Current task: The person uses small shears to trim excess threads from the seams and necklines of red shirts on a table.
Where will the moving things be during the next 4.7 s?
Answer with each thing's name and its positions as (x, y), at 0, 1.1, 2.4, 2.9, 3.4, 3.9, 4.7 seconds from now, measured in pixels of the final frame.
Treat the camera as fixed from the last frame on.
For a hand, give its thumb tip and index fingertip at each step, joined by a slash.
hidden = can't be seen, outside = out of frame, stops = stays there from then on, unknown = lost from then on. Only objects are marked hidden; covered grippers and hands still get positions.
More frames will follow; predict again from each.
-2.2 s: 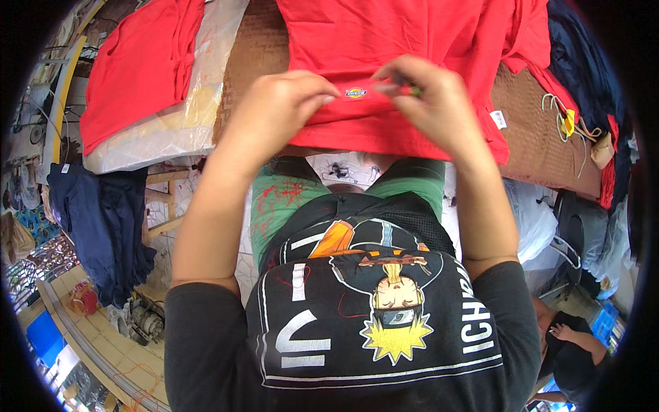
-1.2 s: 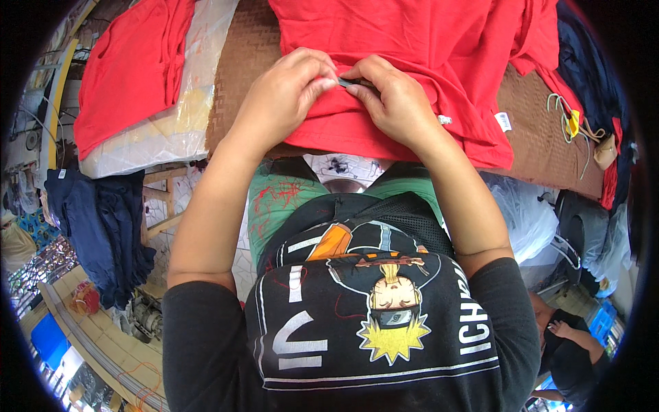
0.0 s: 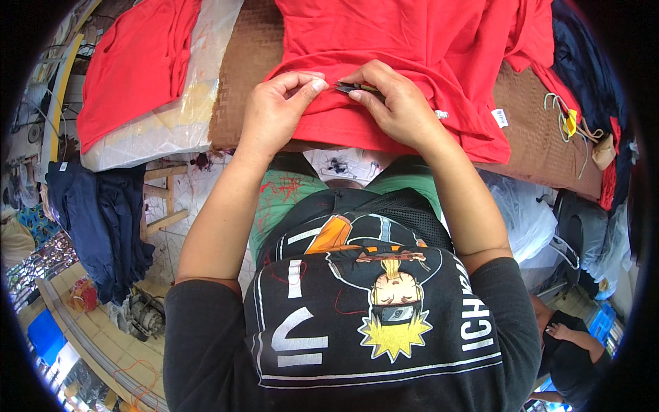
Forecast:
small yellow-green thread shears: (356, 89) (585, 81) (466, 133) (448, 120) (440, 133) (447, 128) (468, 121)
red shirt with logo patch: (396, 62) (345, 22) (347, 61) (342, 73) (346, 74) (347, 71) (341, 71)
left hand: (320, 85)/(322, 83) (91, 80)/(94, 70) (248, 67)/(254, 51) (390, 147)/(389, 140) (413, 159)/(423, 123) (417, 134)/(421, 116) (425, 120)/(419, 113)
right hand: (355, 93)/(351, 82) (573, 66)/(576, 56) (458, 133)/(452, 117) (442, 117)/(440, 105) (439, 136)/(431, 117) (439, 131)/(437, 118) (455, 127)/(459, 109)

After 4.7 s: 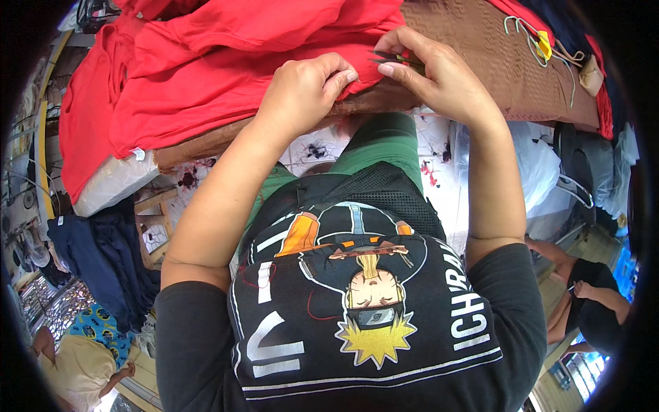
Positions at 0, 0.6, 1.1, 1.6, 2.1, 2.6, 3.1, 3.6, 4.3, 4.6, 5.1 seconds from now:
small yellow-green thread shears: (397, 60) (386, 76) (385, 75) (381, 78) (409, 81) (387, 97) (367, 103) (379, 96) (379, 90) (378, 88) (365, 110)
left hand: (350, 77)/(345, 71) (352, 72)/(345, 68) (351, 72)/(346, 69) (353, 76)/(349, 75) (331, 113)/(313, 93) (333, 109)/(330, 99) (342, 125)/(337, 120) (314, 108)/(315, 92) (316, 108)/(314, 95) (316, 106)/(312, 99) (311, 131)/(308, 121)
right hand: (383, 71)/(384, 51) (373, 83)/(376, 71) (375, 82)/(377, 71) (375, 86)/(370, 74) (403, 92)/(402, 68) (385, 105)/(385, 87) (370, 111)/(371, 96) (370, 98)/(367, 81) (362, 92)/(364, 81) (362, 92)/(363, 80) (354, 119)/(360, 94)

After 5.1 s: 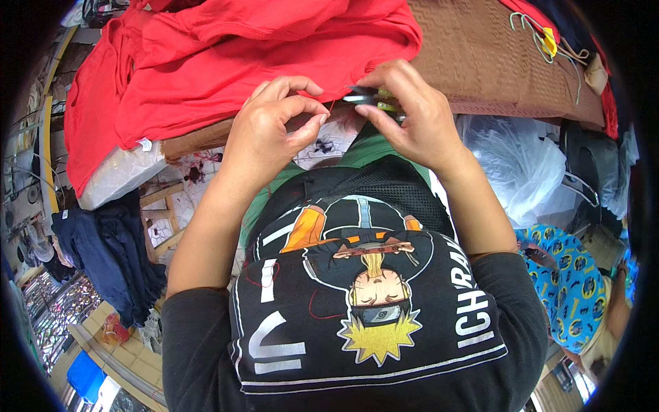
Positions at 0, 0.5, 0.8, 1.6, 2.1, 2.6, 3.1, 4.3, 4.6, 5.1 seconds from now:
small yellow-green thread shears: (375, 100) (370, 90) (433, 79) (392, 60) (381, 91) (401, 57) (399, 53) (369, 50) (438, 32) (413, 56)
red shirt with logo patch: (261, 56) (262, 56) (261, 53) (269, 33) (263, 26) (258, 28) (261, 28) (258, 31) (272, 37) (265, 32)
left hand: (320, 121)/(317, 110) (317, 124)/(301, 137) (307, 103)/(311, 89) (335, 68)/(352, 51) (328, 38)/(330, 27) (339, 43)/(341, 28) (337, 39)/(337, 21) (317, 36)/(325, 35) (274, 131)/(284, 111) (268, 29)/(274, 5)
right hand: (364, 108)/(370, 84) (367, 98)/(372, 81) (424, 83)/(419, 56) (385, 59)/(373, 40) (373, 78)/(373, 65) (366, 49)/(369, 40) (363, 49)/(364, 44) (364, 59)/(370, 42) (414, 34)/(424, 18) (398, 55)/(410, 30)

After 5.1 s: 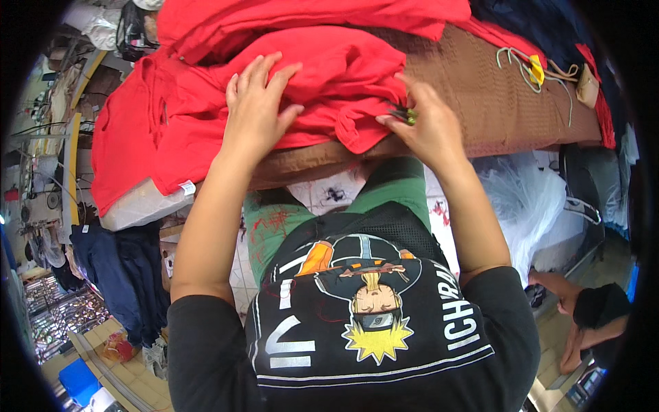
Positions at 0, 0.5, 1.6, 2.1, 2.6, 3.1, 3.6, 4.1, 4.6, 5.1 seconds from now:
small yellow-green thread shears: (404, 114) (460, 55) (446, 123) (421, 141) (389, 122) (370, 116) (374, 122) (386, 111) (386, 107) (378, 108)
red shirt with logo patch: (283, 98) (289, 40) (304, 80) (296, 93) (296, 93) (294, 95) (295, 98) stops
left hand: (285, 94)/(290, 73) outside (339, 123)/(329, 136) (323, 138)/(308, 125) (343, 126)/(335, 110) (339, 122)/(335, 112) (338, 119)/(335, 115) (347, 124)/(349, 105) (338, 113)/(338, 107) (339, 110)/(338, 107)
right hand: (392, 115)/(401, 91) (468, 71)/(462, 43) (450, 123)/(440, 108) (412, 143)/(403, 122) (375, 130)/(374, 106) (359, 120)/(357, 108) (367, 128)/(360, 120) (381, 123)/(376, 105) (378, 116)/(376, 103) (372, 118)/(365, 103)

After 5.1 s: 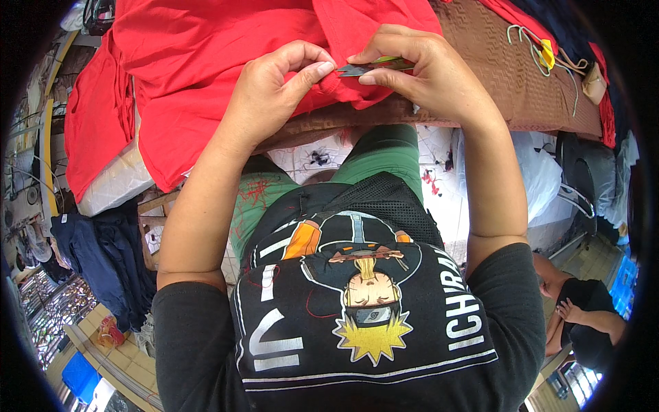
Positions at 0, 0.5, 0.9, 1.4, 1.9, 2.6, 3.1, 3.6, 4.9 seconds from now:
small yellow-green thread shears: (375, 67) (369, 70) (415, 39) (396, 38) (431, 61) (420, 90) (413, 78) (435, 91) (403, 50)
left hand: (325, 67)/(325, 65) (332, 71)/(329, 67) (276, 93)/(274, 70) (341, 86)/(336, 80) (365, 86)/(367, 68) (370, 70)/(367, 67) (369, 64)/(369, 60) (384, 61)/(382, 60) (350, 89)/(327, 70)
right hand: (366, 79)/(359, 60) (366, 84)/(357, 66) (390, 54)/(391, 33) (363, 51)/(381, 70) (393, 67)/(393, 76) (400, 98)/(420, 80) (380, 80)/(381, 79) (417, 96)/(431, 81) (374, 57)/(374, 57)

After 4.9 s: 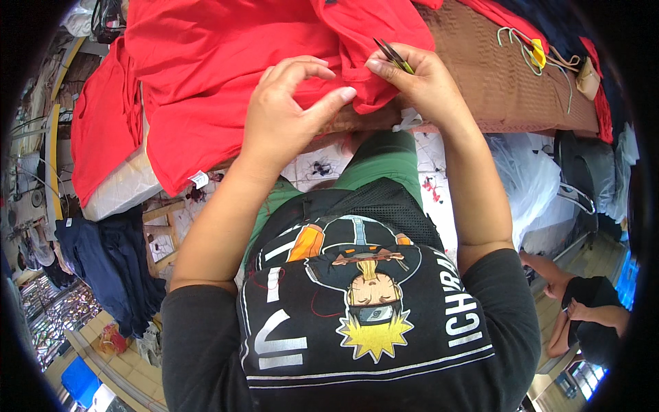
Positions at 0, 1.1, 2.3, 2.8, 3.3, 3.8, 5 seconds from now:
small yellow-green thread shears: (395, 58) (402, 54) (419, 87) (414, 89) (413, 90) (414, 91) (535, 85)
left hand: (346, 95)/(325, 78) (354, 79)/(352, 62) (377, 76)/(369, 77) (377, 80)/(369, 78) (376, 83)/(370, 80) (374, 82)/(368, 79) (258, 185)/(260, 166)
right hand: (368, 65)/(369, 65) (373, 61)/(369, 67) (401, 100)/(408, 79) (400, 101)/(405, 81) (399, 105)/(402, 85) (395, 107)/(400, 89) (505, 98)/(506, 90)

